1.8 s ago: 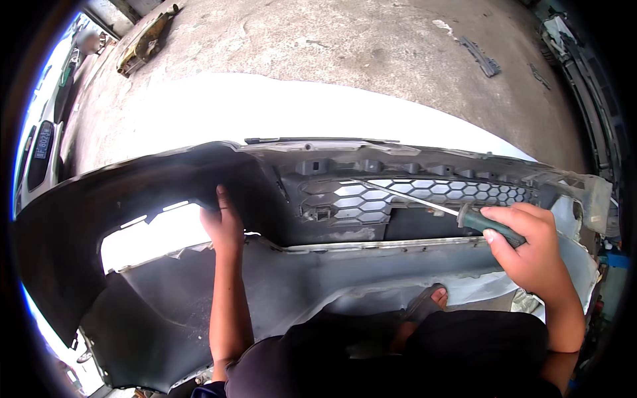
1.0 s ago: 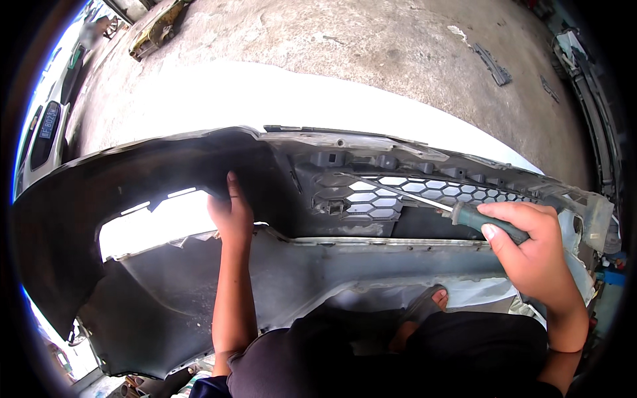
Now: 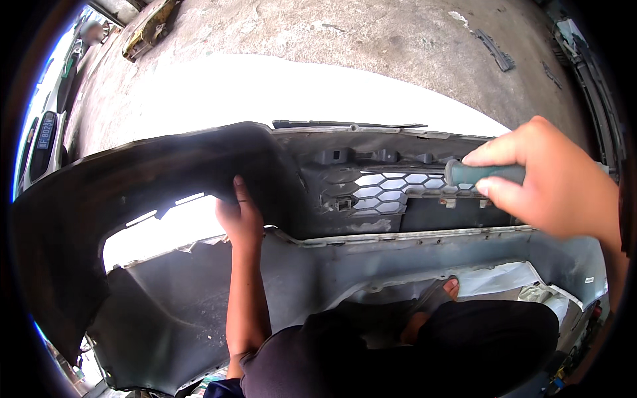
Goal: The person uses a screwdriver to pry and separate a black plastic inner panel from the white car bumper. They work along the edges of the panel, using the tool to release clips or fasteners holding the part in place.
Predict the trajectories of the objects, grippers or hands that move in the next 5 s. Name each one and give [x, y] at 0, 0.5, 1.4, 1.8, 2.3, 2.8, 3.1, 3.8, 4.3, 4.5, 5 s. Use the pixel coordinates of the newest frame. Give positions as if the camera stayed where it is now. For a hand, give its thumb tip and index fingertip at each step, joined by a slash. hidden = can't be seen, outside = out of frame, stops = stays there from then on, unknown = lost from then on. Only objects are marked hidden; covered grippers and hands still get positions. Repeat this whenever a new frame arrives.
green-handled screwdriver: [448, 172] [445, 173] [457, 170] [453, 170] [432, 193] [427, 217] [428, 227] [461, 217] [462, 204] [463, 202] [457, 221]
car bumper with black grille panel: [352, 223] [347, 222] [351, 221] [353, 224] [356, 225] [355, 224] [358, 221] [377, 221] stops
left hand: [236, 177]/[238, 175] [230, 177]/[229, 174] [240, 173]/[236, 169] [247, 174]/[241, 171] [252, 175]/[244, 170] [253, 173]/[244, 169] [259, 165]/[249, 166] [278, 165]/[269, 163] [272, 167]/[266, 165] [268, 170]/[263, 166] [273, 164]/[269, 168]
right hand: [493, 184]/[476, 160] [495, 189]/[478, 168] [499, 185]/[483, 168] [490, 186]/[483, 169] [470, 214]/[444, 184] [462, 243]/[441, 211] [448, 255]/[446, 229] [489, 245]/[476, 225] [495, 231]/[477, 212] [500, 227]/[478, 205] [488, 247]/[475, 221]

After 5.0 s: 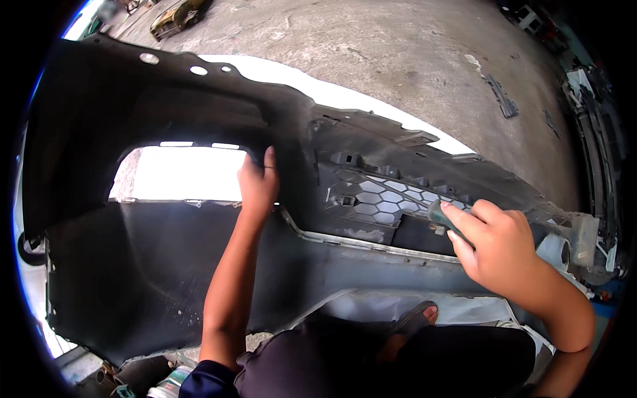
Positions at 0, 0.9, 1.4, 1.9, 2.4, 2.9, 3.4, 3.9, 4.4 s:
green-handled screwdriver: [434, 210] [364, 206] [364, 207] [331, 217] [329, 212] [346, 226] [451, 175] [418, 176] [410, 165]
left hand: [271, 148]/[264, 152] [277, 156]/[272, 164] [279, 157]/[272, 167] [275, 158]/[271, 160] [272, 162]/[270, 156] [271, 161]/[267, 155] [260, 166]/[258, 160] stops
right hand: [460, 237]/[450, 209] [403, 233]/[376, 209] [399, 233]/[376, 211] [344, 236]/[349, 227] [338, 231]/[349, 233] [365, 263]/[357, 242] [483, 205]/[478, 179] [441, 200]/[447, 196] [431, 178]/[435, 173]

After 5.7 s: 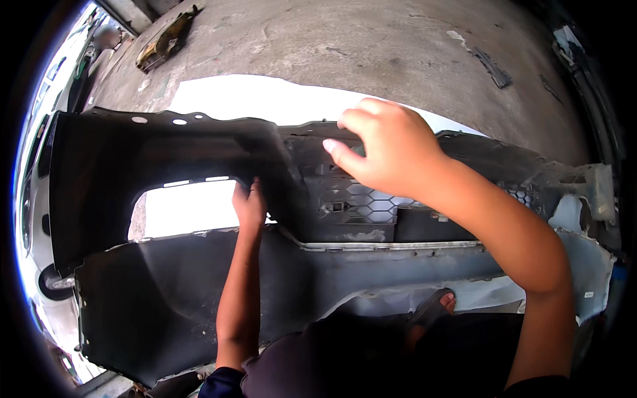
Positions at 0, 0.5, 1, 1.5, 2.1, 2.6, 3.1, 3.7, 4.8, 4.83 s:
green-handled screwdriver: [356, 151] [469, 184] [475, 197] [474, 175] [471, 165] [469, 147] [458, 144] [437, 117] [447, 133] [445, 130]
left hand: [255, 178]/[251, 173] [247, 175]/[249, 173] [244, 175]/[243, 170] [243, 175]/[245, 174] [245, 180]/[245, 178] [243, 180]/[242, 177] [241, 179]/[243, 177] [243, 176]/[248, 184] [240, 170]/[241, 187] [240, 169]/[241, 185]
right hand: [342, 147]/[354, 133] [492, 202]/[492, 187] [493, 214]/[487, 194] [499, 191]/[486, 175] [498, 179]/[482, 170] [495, 153]/[484, 140] [484, 146]/[473, 135] [453, 113]/[450, 103] [461, 132]/[463, 119] [458, 128]/[459, 115]

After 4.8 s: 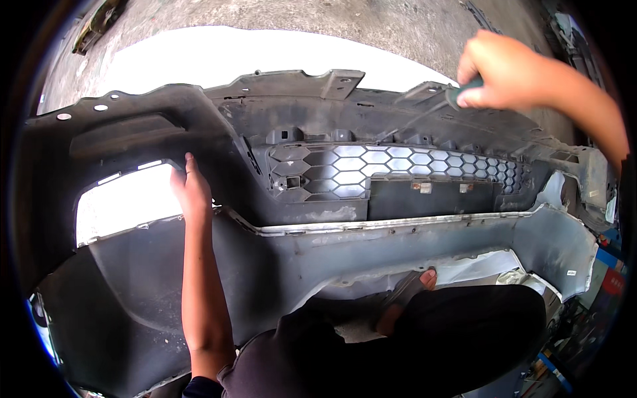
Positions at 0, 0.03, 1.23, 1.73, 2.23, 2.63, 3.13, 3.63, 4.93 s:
green-handled screwdriver: [450, 99] [447, 95] [459, 186] [441, 198] [441, 214] [467, 189] [464, 179] [465, 176] [469, 171]
car bumper with black grille panel: [311, 209] [310, 209] [304, 210] [294, 206] [289, 211] [300, 210] stops
left hand: [189, 154]/[193, 174] [188, 154]/[193, 171] [184, 156]/[184, 158] [177, 154]/[185, 163] [168, 161]/[173, 161] [177, 158]/[186, 163] [179, 158]/[185, 163] [177, 157]/[188, 170] [180, 158]/[187, 164]
right hand: [469, 99]/[471, 83] [465, 95]/[467, 78] [480, 208]/[474, 182] [453, 212]/[438, 195] [442, 228]/[441, 202] [485, 202]/[475, 182] [483, 189]/[471, 169] [485, 186]/[473, 168] [487, 179]/[477, 167]

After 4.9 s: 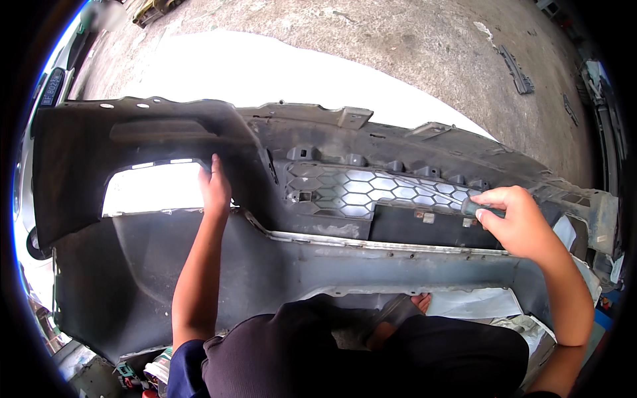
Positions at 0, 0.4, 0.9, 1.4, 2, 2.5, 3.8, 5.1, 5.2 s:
green-handled screwdriver: [466, 206] [469, 191] [460, 193] [468, 233] [471, 218] [472, 218] [475, 206] [522, 197] [524, 193]
car bumper with black grille panel: [317, 222] [317, 224] [319, 222] [322, 218] [324, 216] [322, 216] [323, 209] stops
left hand: [215, 156]/[220, 162] [211, 161]/[214, 163] [210, 163]/[216, 162] [209, 159]/[217, 160] [209, 157]/[219, 158] [210, 159]/[217, 158] [212, 148]/[218, 149] stops
right hand: [481, 215]/[475, 203] [485, 192]/[477, 184] [482, 191]/[474, 191] [485, 245]/[480, 231] [489, 231]/[483, 213] [489, 230]/[485, 214] [493, 220]/[488, 206] [534, 212]/[534, 197] [535, 208]/[535, 194]

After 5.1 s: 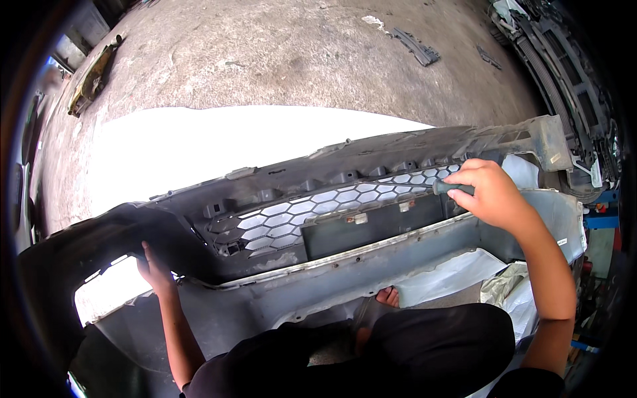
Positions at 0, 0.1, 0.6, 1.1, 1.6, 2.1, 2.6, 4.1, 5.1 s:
green-handled screwdriver: [437, 186] [438, 182] [416, 144] [401, 122] [393, 125] [407, 139] [419, 188] [428, 177] [423, 187]
car bumper with black grille panel: [257, 262] [258, 261] [255, 267] [262, 284] [260, 291] [261, 282] [252, 270] [263, 285] [263, 285]
left hand: [144, 242]/[148, 237] [144, 242]/[149, 238] [144, 245]/[150, 242] [143, 256]/[151, 256] [143, 256]/[151, 256] [144, 252]/[152, 252] [140, 245]/[152, 253] [265, 242]/[321, 233] [252, 129]/[237, 98]
right hand: [455, 195]/[451, 181] [455, 191]/[451, 177] [436, 141]/[429, 131] [421, 117]/[408, 110] [409, 119]/[407, 109] [435, 132]/[431, 123] [450, 201]/[440, 183] [415, 176]/[413, 169] [420, 193]/[428, 193]

